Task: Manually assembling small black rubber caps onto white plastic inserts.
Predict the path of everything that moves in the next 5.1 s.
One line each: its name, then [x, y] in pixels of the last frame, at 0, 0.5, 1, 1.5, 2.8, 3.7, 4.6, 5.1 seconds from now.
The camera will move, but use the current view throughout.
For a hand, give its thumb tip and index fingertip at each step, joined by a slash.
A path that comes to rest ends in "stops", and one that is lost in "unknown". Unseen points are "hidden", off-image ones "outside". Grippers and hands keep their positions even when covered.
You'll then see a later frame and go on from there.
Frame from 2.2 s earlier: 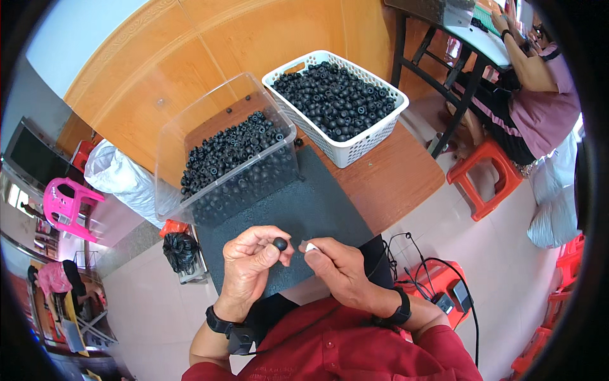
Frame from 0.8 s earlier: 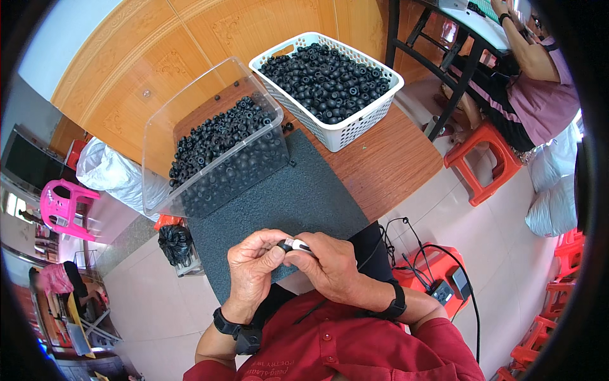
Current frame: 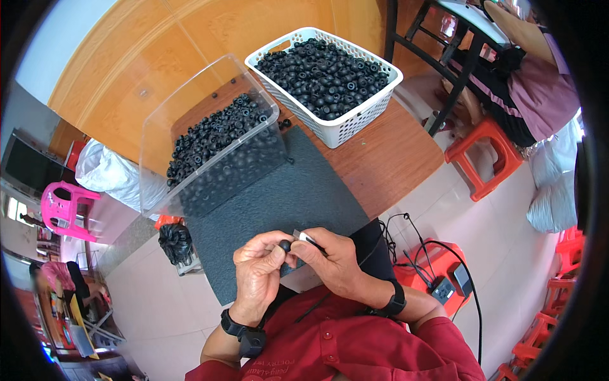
white utility knife: [308, 240] [311, 242] [314, 243] [309, 243] [306, 251] [319, 242] [333, 237] [326, 241]
small black rubber cap: [285, 246] [289, 247] [288, 243] [288, 244] [290, 246] [302, 248] hidden hidden
left hand: [278, 253]/[285, 241] [285, 256]/[288, 243] [280, 250]/[285, 238] [282, 249]/[286, 238] [281, 249]/[289, 242] [295, 256]/[300, 245] [255, 88]/[254, 89] [221, 169]/[220, 155]
right hand: [292, 251]/[294, 251] [295, 252]/[296, 256] [301, 253]/[300, 252] [296, 253]/[296, 248] [293, 258]/[303, 251] [307, 253]/[306, 257] [319, 247]/[320, 252] [314, 251]/[314, 257]

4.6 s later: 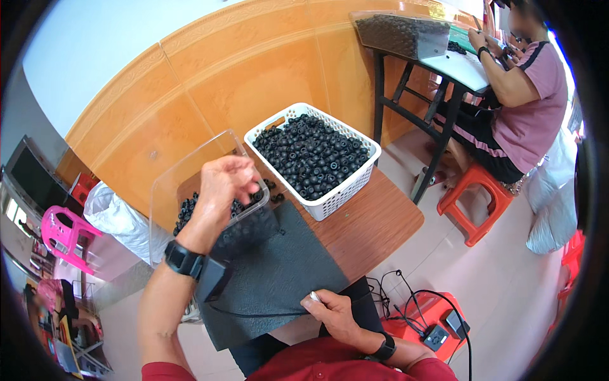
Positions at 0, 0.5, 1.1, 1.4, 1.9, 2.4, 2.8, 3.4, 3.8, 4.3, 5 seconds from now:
white utility knife: [315, 297] [309, 301] [305, 303] [305, 303] [301, 306] [301, 305] [298, 302] [294, 298] [290, 298] [285, 298] [292, 303]
small black rubber cap: hidden hidden hidden hidden hidden [201, 222] [246, 285] [275, 305] stops
left hand: [246, 172]/[246, 170] [219, 236]/[218, 223] [214, 235]/[213, 228] [218, 241]/[219, 237] [222, 243]/[219, 241] [199, 229]/[200, 225] [246, 295]/[245, 285] [280, 317]/[276, 303] [279, 314]/[275, 298] [272, 314]/[268, 298] [272, 315]/[268, 302]
right hand: [302, 306]/[304, 310] [298, 309]/[299, 314] [295, 312]/[297, 316] [295, 312]/[297, 317] [290, 314]/[295, 319] [291, 314]/[293, 316] [285, 311]/[286, 310] [282, 306]/[280, 313] [281, 305]/[285, 318] [284, 306]/[279, 308] [281, 311]/[281, 308]

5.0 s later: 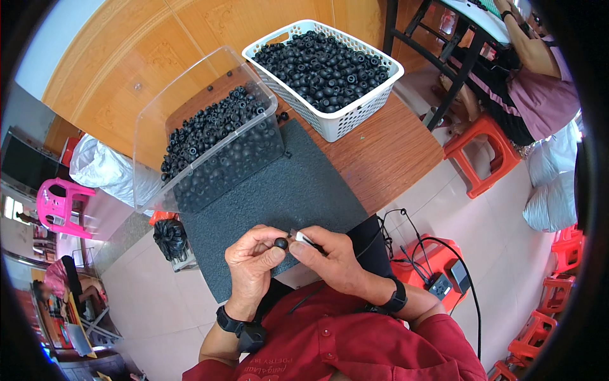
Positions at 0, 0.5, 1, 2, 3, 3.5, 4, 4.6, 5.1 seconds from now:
white utility knife: [305, 240] [298, 240] [298, 240] [300, 247] [308, 244] [309, 245] [314, 241] [320, 240] [314, 242]
left hand: [282, 255]/[277, 238] [280, 255]/[275, 238] [281, 255]/[279, 239] [278, 256]/[282, 244] [281, 258]/[284, 244] [277, 255]/[284, 244] [282, 245]/[286, 234] [242, 69]/[242, 66] [224, 159]/[225, 153]
right hand: [293, 251]/[292, 246] [291, 250]/[292, 243] [293, 250]/[294, 244] [285, 260]/[300, 250] [290, 255]/[295, 253] [292, 255]/[299, 255] [301, 250]/[302, 250] [304, 252]/[305, 251] [300, 254]/[302, 255]

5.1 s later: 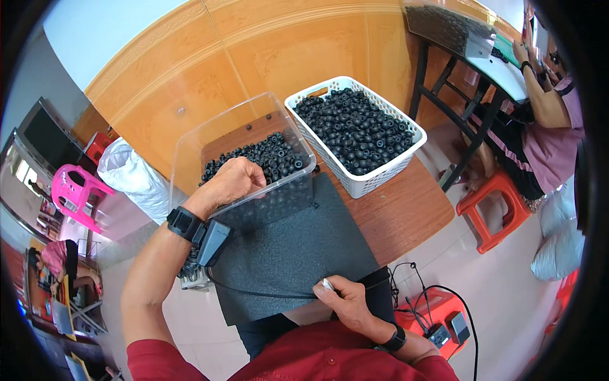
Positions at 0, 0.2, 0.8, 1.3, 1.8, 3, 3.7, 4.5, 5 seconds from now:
small black rubber cap: hidden hidden [243, 196] [252, 223] [285, 263] [303, 282] stops
left hand: [257, 198]/[259, 193] [261, 204]/[264, 198] [242, 212]/[245, 196] [257, 238]/[254, 215] [283, 277]/[285, 254] [297, 289]/[303, 278] [298, 289]/[303, 278] [306, 291]/[310, 279] [299, 291]/[306, 282]

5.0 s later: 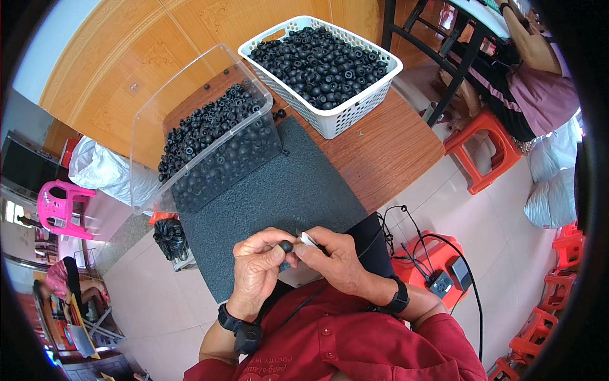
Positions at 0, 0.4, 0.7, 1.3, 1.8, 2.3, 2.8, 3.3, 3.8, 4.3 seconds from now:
right hand: [296, 252]/[297, 255] [288, 257]/[294, 246] [283, 261]/[302, 250] [284, 259]/[305, 250] [285, 259]/[305, 249] [285, 258]/[307, 250] [285, 256]/[308, 251] [287, 257]/[309, 251] [288, 258]/[304, 254] [297, 252]/[298, 257]

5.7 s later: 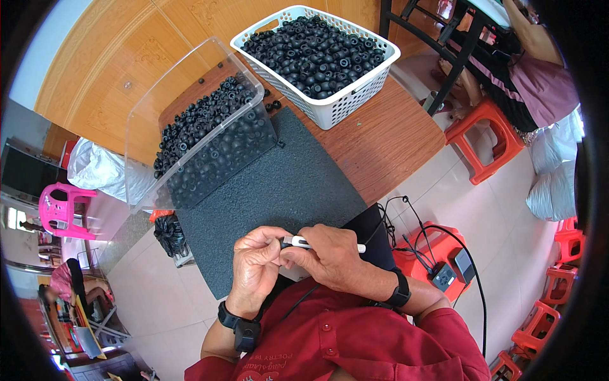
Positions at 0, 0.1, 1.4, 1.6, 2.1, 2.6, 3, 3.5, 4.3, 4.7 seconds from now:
white utility knife: [302, 243] [302, 243] [303, 243] [303, 244] [302, 244] [312, 238] [315, 236] [321, 230] [322, 233] [319, 235]
small black rubber cap: [283, 243] [283, 243] [284, 244] [284, 244] [285, 244] [288, 242] [291, 242] [277, 76] hidden hidden
left hand: [269, 243]/[281, 238] [270, 244]/[281, 238] [272, 245]/[282, 239] [273, 246]/[283, 240] [273, 245]/[282, 239] [281, 248]/[286, 239] [282, 246]/[288, 237] [267, 78]/[267, 74] [220, 161]/[229, 150] [220, 167]/[226, 158]
right hand: [283, 258]/[306, 251] [283, 258]/[307, 252] [283, 259]/[309, 252] [284, 259]/[309, 253] [287, 258]/[301, 254] [293, 248]/[303, 252] [298, 247]/[301, 251] [306, 241]/[311, 245] [307, 245]/[312, 249] [304, 246]/[310, 250]

